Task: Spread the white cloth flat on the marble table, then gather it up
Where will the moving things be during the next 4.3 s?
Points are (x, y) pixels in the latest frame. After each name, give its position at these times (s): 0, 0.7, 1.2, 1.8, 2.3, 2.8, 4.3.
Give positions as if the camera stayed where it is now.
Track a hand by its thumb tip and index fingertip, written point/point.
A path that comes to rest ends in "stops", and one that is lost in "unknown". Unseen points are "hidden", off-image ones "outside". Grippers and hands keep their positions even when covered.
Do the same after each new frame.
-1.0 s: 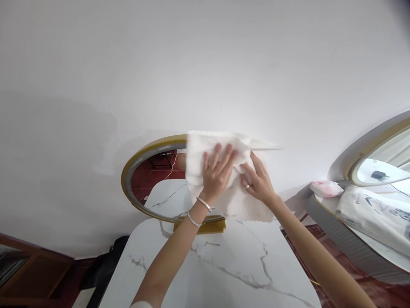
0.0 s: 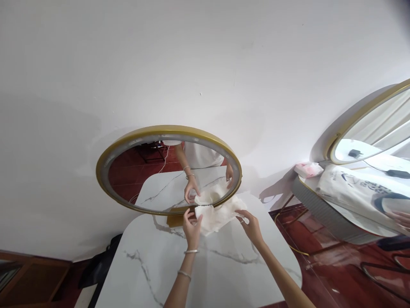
white cloth with scalloped edges: (220, 216) (225, 236) (222, 230) (234, 255) (249, 297) (243, 266) (243, 249)
left hand: (200, 214)/(191, 210) (183, 234)/(186, 231) (177, 210)/(180, 208) (176, 247)/(172, 251) (197, 241)/(196, 247) (210, 229)/(213, 220) (226, 248)/(227, 232)
right hand: (238, 216)/(235, 213) (281, 237)/(270, 233) (274, 212)/(270, 213) (312, 250)/(309, 250) (300, 250)/(299, 251) (261, 213)/(256, 204) (236, 237)/(234, 222)

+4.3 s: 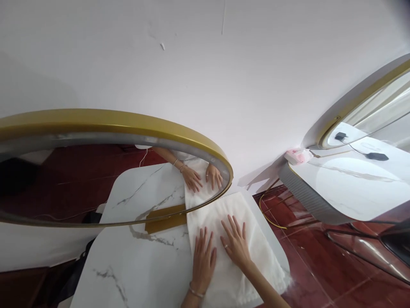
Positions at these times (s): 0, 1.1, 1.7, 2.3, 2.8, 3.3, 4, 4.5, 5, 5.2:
white cloth with scalloped edges: (231, 248) (233, 237) (237, 215) (244, 247) (242, 246) (231, 256) (187, 276) (208, 264) (163, 289) (142, 299)
left hand: (213, 249)/(214, 233) (227, 251)/(226, 233) (228, 222)/(227, 208) (237, 265)/(235, 246) (223, 232)/(220, 218) (210, 234)/(202, 220) (174, 274)/(168, 256) (203, 286)/(195, 259) outside/(148, 287) outside/(125, 295)
right hand: (224, 235)/(221, 220) (246, 225)/(252, 211) (245, 201)/(247, 193) (257, 253)/(262, 235) (254, 241)/(257, 224) (238, 243)/(244, 224) (187, 246)/(186, 230) (208, 240)/(211, 221) (172, 260)/(174, 240) (153, 265)/(154, 246)

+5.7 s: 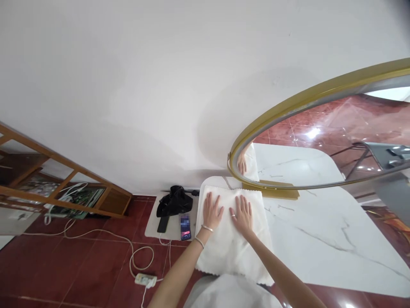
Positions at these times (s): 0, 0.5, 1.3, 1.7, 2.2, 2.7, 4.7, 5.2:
white cloth with scalloped edges: (231, 234) (225, 210) (227, 223) (223, 204) (218, 220) (248, 244) (270, 222) (308, 215)
left hand: (222, 208)/(220, 196) (217, 186)/(215, 177) (217, 207)/(214, 193) (215, 188)/(213, 178) (201, 221)/(197, 209) (233, 246)/(230, 229) (249, 205)/(246, 198) unknown
right hand: (232, 208)/(237, 196) (220, 184)/(223, 175) (237, 220)/(239, 206) (233, 200)/(231, 189) (209, 226)/(209, 211) (241, 255)/(242, 239) unknown

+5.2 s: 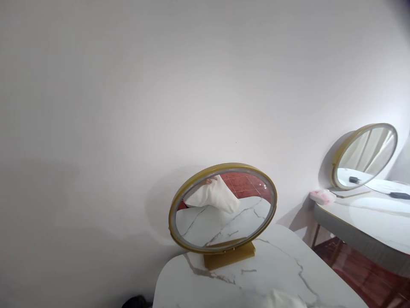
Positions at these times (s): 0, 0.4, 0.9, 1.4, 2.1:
white cloth with scalloped edges: (236, 271) (221, 216) (223, 194) (237, 193) (206, 200)

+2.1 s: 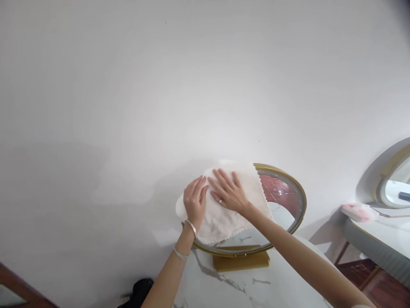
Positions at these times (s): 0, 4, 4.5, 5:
white cloth with scalloped edges: (223, 201) (246, 193) (258, 250) (252, 197)
left hand: (206, 188)/(207, 178) (237, 197)/(238, 189) (253, 270)/(251, 259) (246, 207)/(247, 201)
right hand: (214, 192)/(209, 177) (254, 202)/(252, 198) unknown

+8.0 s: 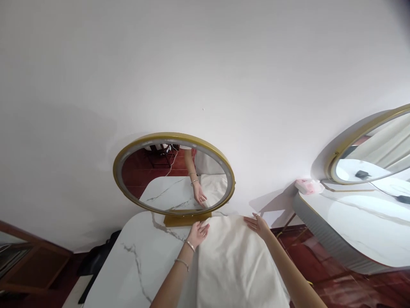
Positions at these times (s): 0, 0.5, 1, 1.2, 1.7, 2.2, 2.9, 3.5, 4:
white cloth with scalloped edges: (237, 264) (233, 257) (232, 244) (236, 250) (233, 246) (238, 243) (240, 237) (247, 265) (243, 262)
left hand: (200, 221)/(205, 220) (219, 229)/(216, 217) (221, 215)/(217, 206) (222, 231)/(219, 218) (222, 225)/(220, 214) (233, 245)/(229, 227) (234, 236)/(230, 221) (239, 286)/(232, 258) (227, 238)/(221, 222)
right hand: (254, 214)/(251, 212) (230, 229)/(231, 217) (228, 217)/(227, 208) (226, 230)/(220, 219) (234, 225)/(235, 215) (242, 220)/(244, 210) (245, 214)/(247, 206) (255, 279)/(259, 255) (252, 258)/(256, 241)

